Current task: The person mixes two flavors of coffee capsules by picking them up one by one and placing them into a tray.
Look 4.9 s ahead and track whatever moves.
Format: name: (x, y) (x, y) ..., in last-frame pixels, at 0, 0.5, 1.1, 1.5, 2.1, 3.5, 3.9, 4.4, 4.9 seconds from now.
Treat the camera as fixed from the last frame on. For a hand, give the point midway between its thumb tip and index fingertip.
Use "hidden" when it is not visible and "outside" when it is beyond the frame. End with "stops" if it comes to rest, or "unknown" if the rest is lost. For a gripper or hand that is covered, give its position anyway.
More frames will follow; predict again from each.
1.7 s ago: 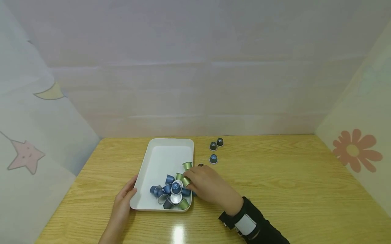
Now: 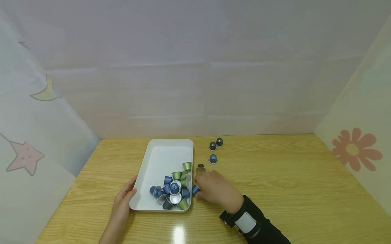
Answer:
blue coffee capsule: (195, 190) (195, 190) (195, 190) (196, 189) (198, 185) (184, 193) stops
right hand: (200, 193) (198, 195) (199, 193) (201, 193) (204, 187) (187, 191) (191, 186) (206, 176) (220, 180)

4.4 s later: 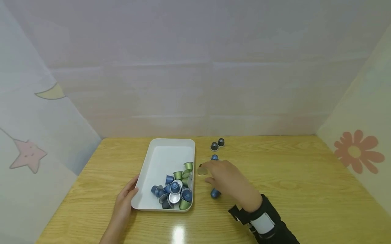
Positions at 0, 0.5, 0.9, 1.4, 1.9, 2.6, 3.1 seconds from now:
blue coffee capsule: (215, 193) (215, 193) (214, 193) (213, 185) (199, 178) (189, 178) (180, 177)
right hand: (207, 176) (221, 180) (216, 194) (216, 189) (201, 181) (190, 180) (183, 179)

